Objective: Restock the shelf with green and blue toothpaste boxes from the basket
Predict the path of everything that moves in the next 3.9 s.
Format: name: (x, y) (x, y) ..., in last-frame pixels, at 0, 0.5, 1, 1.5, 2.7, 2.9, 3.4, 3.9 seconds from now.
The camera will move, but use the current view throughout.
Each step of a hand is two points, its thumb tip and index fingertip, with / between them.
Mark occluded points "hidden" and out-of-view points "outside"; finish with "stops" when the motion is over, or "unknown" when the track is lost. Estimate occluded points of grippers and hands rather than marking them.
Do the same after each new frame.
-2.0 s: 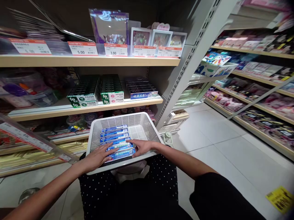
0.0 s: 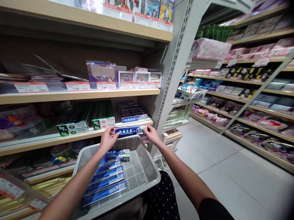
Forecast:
blue toothpaste box: (130, 131) (136, 119) (133, 119) stops
left hand: (120, 132)/(116, 127) (126, 124)/(124, 118) (124, 120)/(122, 116) (126, 122)/(122, 115) (105, 155)/(103, 154) (105, 156)/(101, 156) (105, 156)/(100, 154) (109, 152)/(105, 149)
right hand: (142, 128)/(142, 126) (145, 121)/(147, 114) (142, 118)/(144, 113) (142, 118)/(145, 113) (126, 152)/(127, 154) (126, 153)/(127, 154) (126, 155)/(129, 153) unknown

